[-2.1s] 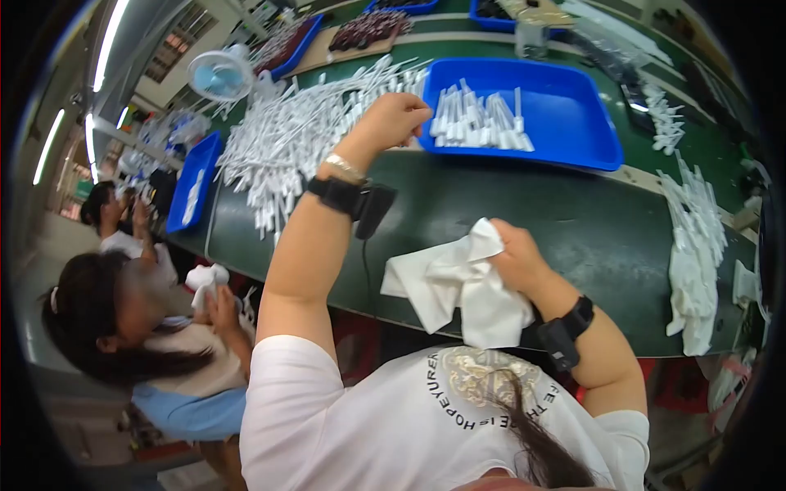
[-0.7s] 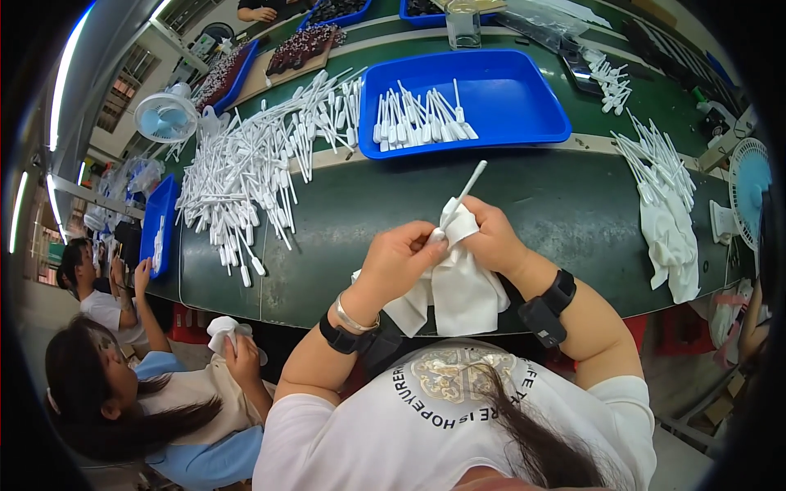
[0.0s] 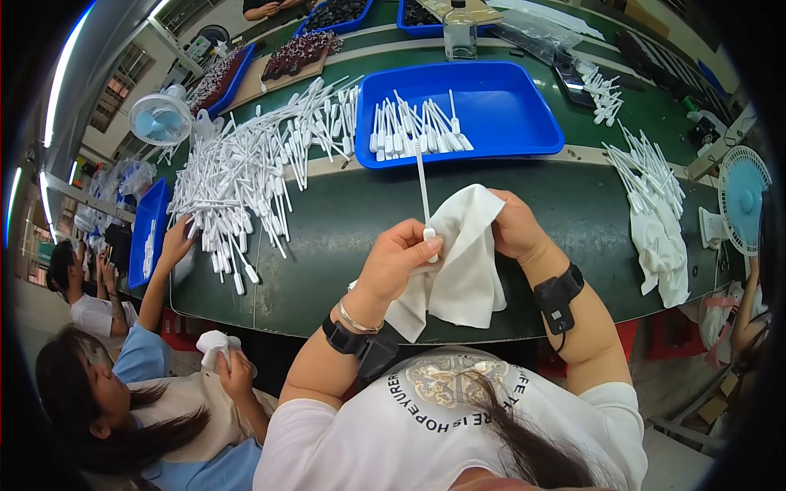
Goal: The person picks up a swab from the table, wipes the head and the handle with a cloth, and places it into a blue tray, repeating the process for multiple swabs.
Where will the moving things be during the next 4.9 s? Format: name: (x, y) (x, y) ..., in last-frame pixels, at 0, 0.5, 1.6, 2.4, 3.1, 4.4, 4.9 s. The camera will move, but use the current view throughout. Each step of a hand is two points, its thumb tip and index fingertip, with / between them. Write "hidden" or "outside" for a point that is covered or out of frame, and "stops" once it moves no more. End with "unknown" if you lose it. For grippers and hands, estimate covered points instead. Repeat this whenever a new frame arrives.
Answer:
white wiping cloth: (459, 261) (444, 272) (440, 269) (428, 288) (434, 293) (423, 296) (422, 295)
white swab: (425, 200) (457, 209) (460, 204) (373, 226) (375, 229) (397, 115) hidden
left hand: (434, 239)/(433, 242) (446, 252)/(449, 240) (433, 245)/(437, 235) (356, 212)/(368, 219) (350, 211)/(363, 222) (403, 96)/(394, 119) (297, 163)/(295, 166)
right hand: (478, 199)/(461, 205) (451, 232)/(446, 219) (452, 227)/(438, 223) (435, 254)/(423, 248) (439, 253)/(429, 250) (437, 243)/(430, 248) (437, 243)/(432, 250)

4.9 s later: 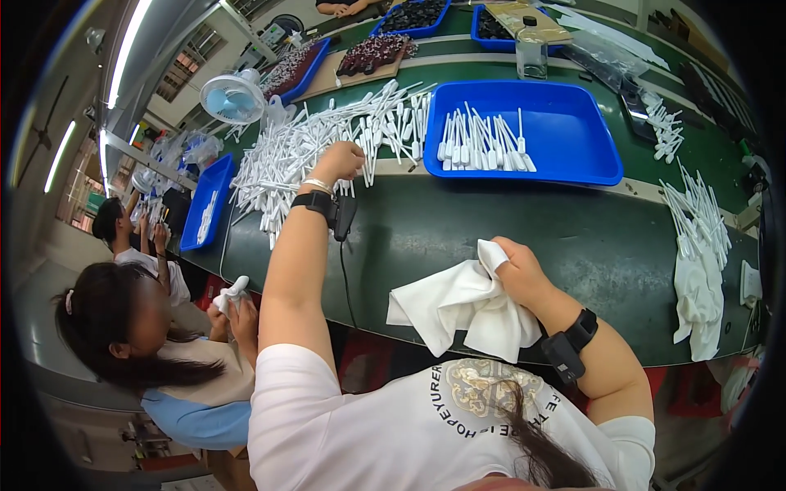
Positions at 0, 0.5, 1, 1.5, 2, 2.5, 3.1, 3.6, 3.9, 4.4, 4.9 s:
white wiping cloth: (467, 304) (466, 304) (467, 303) (465, 306) (469, 305) (482, 292) (506, 260) (488, 289) (492, 319) (487, 309) (465, 289)
white swab: hidden hidden hidden (379, 213) (380, 229) (408, 204) (473, 208) (503, 181) (675, 241) hidden hidden
white swab: hidden hidden hidden (386, 209) (404, 207) stops
left hand: (367, 160)/(365, 162) (368, 155)/(363, 153) (368, 175)/(366, 173) (364, 189)/(362, 185) (370, 206)/(377, 202) (383, 229)/(382, 226) (477, 239)/(481, 242) (501, 228)/(505, 233) (673, 256)/(665, 266) (661, 232)/(661, 230) (386, 187)/(395, 180)
right hand: (490, 258)/(484, 263) (492, 258)/(486, 263) (491, 259)/(484, 260) (490, 258)/(483, 261) (489, 258)/(484, 264) (517, 234)/(503, 234) (540, 207)/(520, 206) (489, 247)/(480, 236) (515, 261)/(509, 241) (498, 276)/(483, 247) (489, 263)/(477, 248)

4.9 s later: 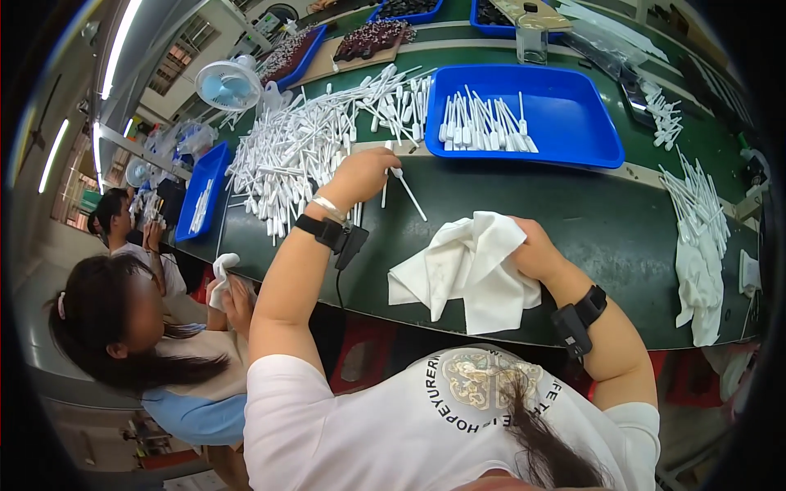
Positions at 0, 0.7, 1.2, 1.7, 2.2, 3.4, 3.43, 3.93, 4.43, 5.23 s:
white wiping cloth: (469, 270) (506, 253) (512, 250) (528, 235) (533, 232) (490, 272) (490, 271) (485, 283) (483, 278) (473, 279)
white swab: (409, 193) (494, 184) (502, 191) (495, 257) (501, 251) (443, 201) (441, 200) (466, 221) (456, 201) (504, 115)
left hand: (386, 168)/(395, 162) (489, 229)/(494, 231) (494, 225)/(498, 230) (502, 245)/(510, 249) (504, 236)/(509, 250) (436, 180)/(443, 190) (435, 180)/(442, 190) (467, 200)/(471, 214) (436, 169)/(450, 189) (499, 78)/(500, 100)
right hand: (494, 243)/(480, 229) (523, 205)/(505, 201) (516, 218)/(506, 207) (542, 206)/(536, 191) (567, 185)/(555, 179) (509, 245)/(493, 231) (510, 241)/(495, 228) (481, 255)/(481, 241) (493, 252)/(483, 247) (485, 250)/(480, 239)

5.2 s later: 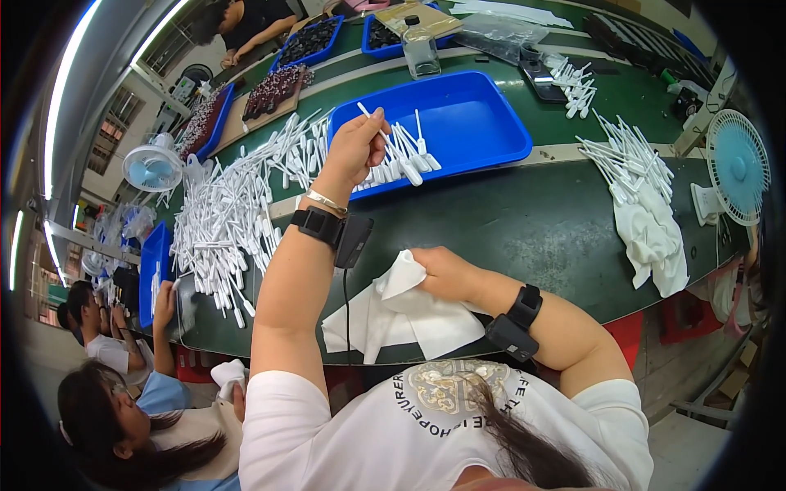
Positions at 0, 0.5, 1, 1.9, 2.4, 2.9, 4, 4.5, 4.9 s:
white wiping cloth: (402, 311) (398, 312) (398, 314) (397, 312) (410, 297) (441, 280) (446, 268) (439, 263) (416, 288)
white swab: (391, 145) (373, 150) hidden hidden hidden hidden hidden hidden hidden
white swab: hidden hidden (293, 238) (300, 215) (356, 263) (386, 219) (432, 250) (425, 233) (411, 219)
left hand: (377, 110)/(384, 131) (370, 123)/(371, 138) (286, 213)/(291, 209) (286, 229)/(283, 221) (362, 279)/(362, 270) (406, 248)/(403, 249) (423, 264)/(437, 280) (417, 258)/(425, 259) (407, 255)/(410, 243)
right hand: (404, 280)/(398, 271) (407, 277)/(400, 272) (409, 279)/(400, 273) (411, 275)/(402, 271) (425, 253)/(420, 245) (454, 225)/(442, 219) (455, 206)/(446, 203) (459, 203)/(448, 198) (425, 242)/(419, 237)

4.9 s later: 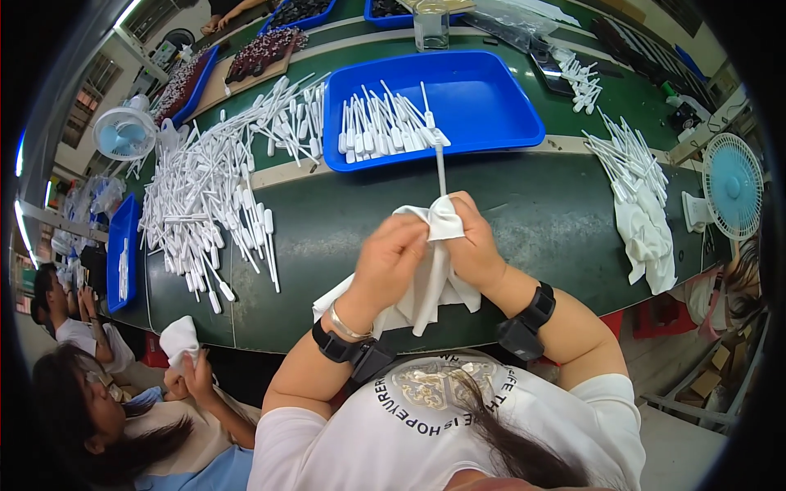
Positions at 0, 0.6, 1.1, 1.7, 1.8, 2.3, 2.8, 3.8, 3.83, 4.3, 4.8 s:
white wiping cloth: (425, 270) (426, 278) (417, 294) (404, 288) (406, 293) (404, 292) (399, 296) (434, 258) (434, 258) (423, 273) (426, 274)
white swab: (442, 193) (356, 211) (376, 221) (416, 112) (423, 80) (461, 107) stops
white swab: hidden hidden hidden hidden hidden hidden hidden (400, 180) (401, 181) (448, 205) (449, 198)
left hand: (420, 233)/(423, 220) (348, 200)/(360, 207) (358, 207)/(374, 215) (410, 92)/(415, 115) (423, 69)/(423, 94) (376, 97)/(376, 101) (281, 143)/(285, 139) (398, 218)/(401, 213) (399, 218)/(402, 214) (425, 242)/(426, 235) (425, 236)/(436, 237)
right hand: (438, 221)/(431, 215) (434, 224)/(425, 223) (408, 259)/(403, 252) (414, 239)/(408, 234) (412, 246)/(407, 238) (416, 253)/(411, 241) (411, 254)/(405, 243) (457, 196)/(442, 190) (456, 197)/(441, 191) (432, 231)/(427, 218) (440, 218)/(432, 210)

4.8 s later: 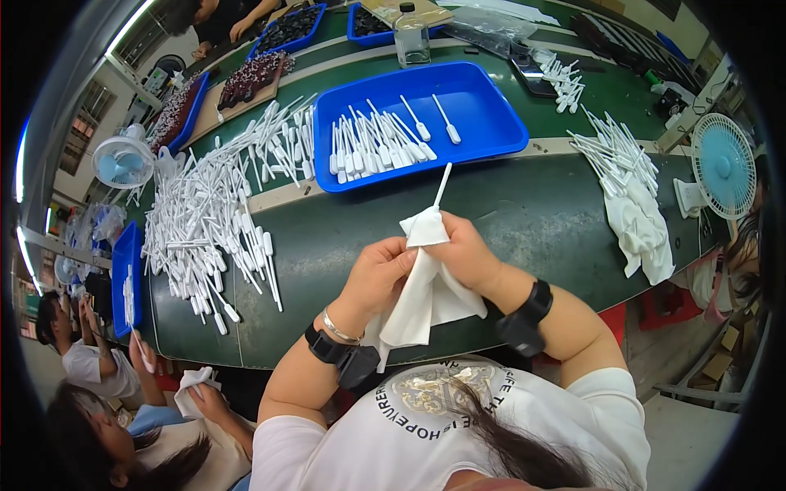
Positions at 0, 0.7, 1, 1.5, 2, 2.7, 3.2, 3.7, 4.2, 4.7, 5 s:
white wiping cloth: (419, 285) (416, 278) (410, 283) (407, 302) (414, 303) (407, 300) (426, 288) (403, 311) stops
white swab: (435, 210) (438, 204) (436, 200) (343, 227) (389, 235) (378, 228) (394, 229) hidden hidden hidden hidden
white swab: hidden hidden hidden hidden hidden hidden hidden hidden hidden (292, 255) (319, 249)
white swab: hidden hidden hidden hidden hidden hidden hidden hidden hidden (286, 250) (302, 232)
left hand: (415, 249)/(426, 249) (411, 238)/(420, 237) (400, 241)/(401, 242) (347, 226)/(359, 225) (385, 236)/(393, 235) (365, 222)/(375, 228) (383, 222)/(395, 225) (417, 122)/(414, 129) (308, 204)/(312, 200) (267, 244)/(274, 235) (289, 251)/(291, 239)
right hand: (428, 230)/(420, 223) (428, 233)/(413, 228) (423, 241)/(413, 236) (416, 258)/(405, 258) (411, 259)/(401, 255) (407, 253)/(395, 247) (428, 231)/(412, 235) (415, 275)/(394, 264) (416, 266)/(404, 264) (414, 268)/(401, 266) (415, 265)/(401, 260)

